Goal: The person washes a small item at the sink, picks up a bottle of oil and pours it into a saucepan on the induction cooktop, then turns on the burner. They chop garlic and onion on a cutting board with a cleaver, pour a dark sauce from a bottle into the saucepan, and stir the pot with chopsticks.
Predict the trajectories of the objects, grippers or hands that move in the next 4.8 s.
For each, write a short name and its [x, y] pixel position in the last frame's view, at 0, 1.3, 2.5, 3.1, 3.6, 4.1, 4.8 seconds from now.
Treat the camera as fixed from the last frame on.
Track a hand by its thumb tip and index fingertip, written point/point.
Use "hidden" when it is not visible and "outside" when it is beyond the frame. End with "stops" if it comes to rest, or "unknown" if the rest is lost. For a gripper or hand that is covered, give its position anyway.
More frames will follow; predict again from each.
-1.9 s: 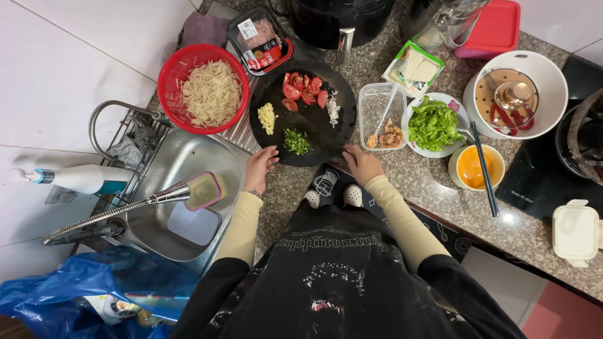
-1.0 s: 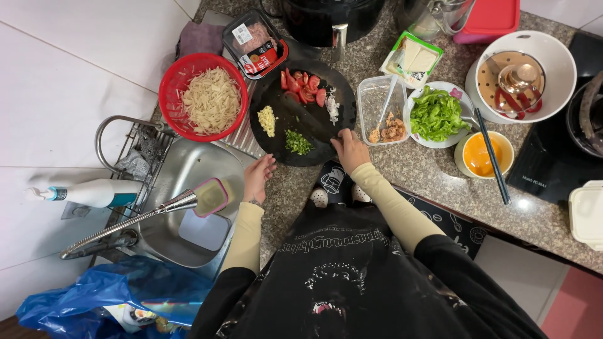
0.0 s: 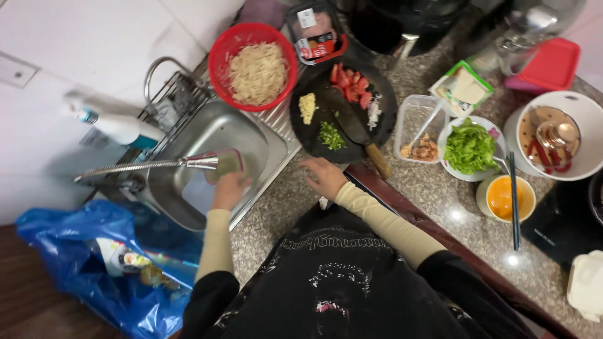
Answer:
left hand: [251, 181]/[243, 172] [217, 153]/[218, 154] [204, 174]/[207, 169] [161, 174]/[147, 175] [196, 208]/[189, 193] [210, 208]/[205, 195] [327, 154]/[322, 157]
right hand: [306, 177]/[301, 165] [300, 184]/[296, 174] [226, 155]/[222, 155] [224, 141]/[221, 135] [226, 170]/[224, 156] [249, 188]/[239, 167] [434, 301]/[443, 302]

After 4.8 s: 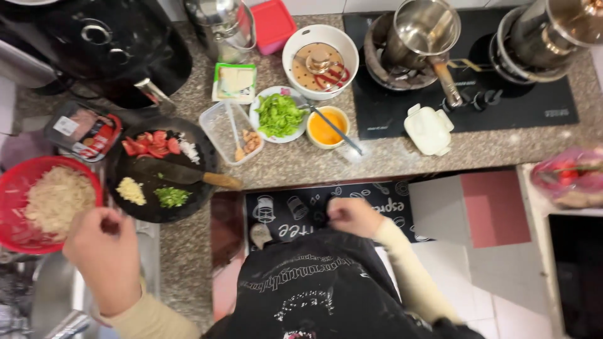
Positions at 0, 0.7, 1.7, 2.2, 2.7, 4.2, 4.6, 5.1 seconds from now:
left hand: [122, 220]/[117, 227] [335, 195]/[344, 170] outside outside outside unknown
right hand: [335, 223]/[339, 218] [415, 225]/[412, 200] [91, 193]/[73, 186] [157, 131]/[150, 126] outside outside outside outside

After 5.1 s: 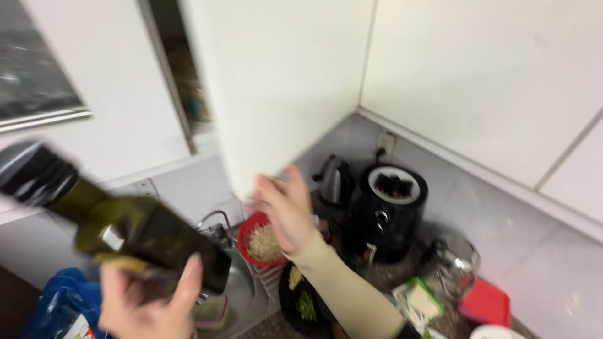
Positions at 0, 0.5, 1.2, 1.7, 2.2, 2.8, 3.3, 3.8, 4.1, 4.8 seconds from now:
white cabinet door: [278, 85] [228, 117] hidden hidden hidden hidden hidden hidden hidden hidden
dark green olive oil bottle: [132, 231] [261, 285] outside outside outside outside outside outside outside outside
black bottle cap: [30, 172] [276, 252] outside hidden hidden hidden hidden hidden outside outside
left hand: [195, 255]/[152, 242] [268, 315]/[253, 266] outside outside outside outside outside outside outside outside
right hand: [263, 178]/[267, 165] [280, 189]/[269, 206] outside unknown

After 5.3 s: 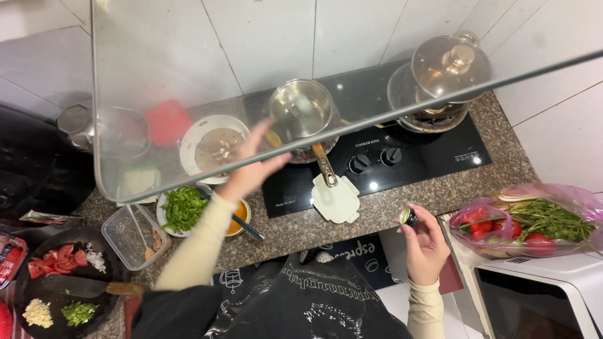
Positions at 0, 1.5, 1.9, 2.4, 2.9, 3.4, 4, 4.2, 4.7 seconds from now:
dark green olive oil bottle: [278, 135] [348, 249] [367, 242] [326, 236] [224, 260] [183, 277] [180, 285] [185, 285] [207, 289]
black bottle cap: [409, 217] [390, 254] [413, 248] [373, 229] [237, 226] [179, 241] [178, 250] [182, 250] [207, 254]
left hand: [289, 156]/[276, 116] [334, 265]/[351, 230] [352, 256]/[369, 224] [317, 256]/[322, 222] [233, 278]/[204, 254] [200, 287]/[166, 274] [201, 294]/[166, 279] [203, 295]/[170, 281] [225, 301]/[192, 283]
right hand: [405, 226]/[415, 210] [387, 266]/[390, 241] [418, 247]/[419, 252] [373, 233]/[373, 220] [368, 156]/[374, 152] [368, 149]/[368, 152] [352, 161]/[367, 151] [362, 158]/[370, 153] [360, 157]/[366, 147]

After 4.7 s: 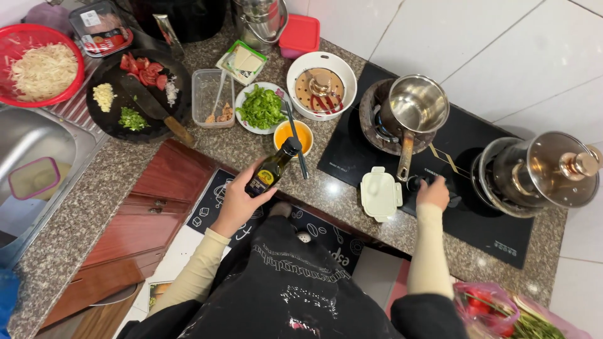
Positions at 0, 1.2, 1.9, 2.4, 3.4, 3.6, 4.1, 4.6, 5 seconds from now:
dark green olive oil bottle: [270, 170] [27, 206] [10, 216] outside [174, 41] [173, 44] [164, 44] [147, 51] [147, 51]
black bottle cap: [292, 146] [54, 175] [37, 192] [0, 58] hidden hidden [156, 24] hidden hidden
white plastic lid with clip tabs: [381, 194] [149, 132] outside stops
left hand: [275, 190]/[264, 157] [73, 214]/[37, 195] [59, 221]/[26, 209] [36, 92]/[13, 82] [191, 54]/[175, 34] [190, 56]/[174, 37] [182, 61]/[166, 42] [132, 95]/[124, 84] [53, 133]/[42, 126]
right hand: [419, 184]/[430, 180] [190, 123]/[193, 127] [114, 146]/[112, 141] [229, 183]/[226, 178] [253, 229]/[254, 221] [262, 234]/[264, 226] [273, 247]/[276, 239] [281, 305]/[290, 311] [283, 208]/[297, 197]

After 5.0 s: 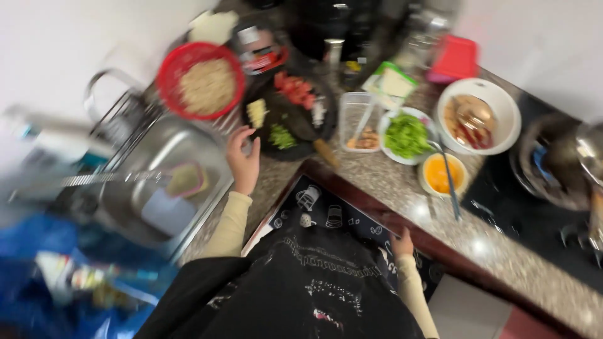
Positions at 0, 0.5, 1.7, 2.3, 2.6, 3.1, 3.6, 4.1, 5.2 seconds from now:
left hand: [257, 138]/[252, 131] [176, 196]/[167, 191] [345, 148]/[347, 138] [424, 160]/[427, 151] [341, 138]/[340, 130] [209, 201]/[205, 195] [205, 213]/[207, 205] [225, 117]/[223, 115] [198, 72]/[181, 69]
right hand: [390, 231]/[404, 223] [306, 201]/[303, 185] [409, 251]/[416, 239] [453, 287]/[455, 277] [455, 253]/[451, 245] [362, 179]/[357, 170] [308, 184]/[302, 175] [359, 201]/[353, 192] [381, 236]/[384, 225]

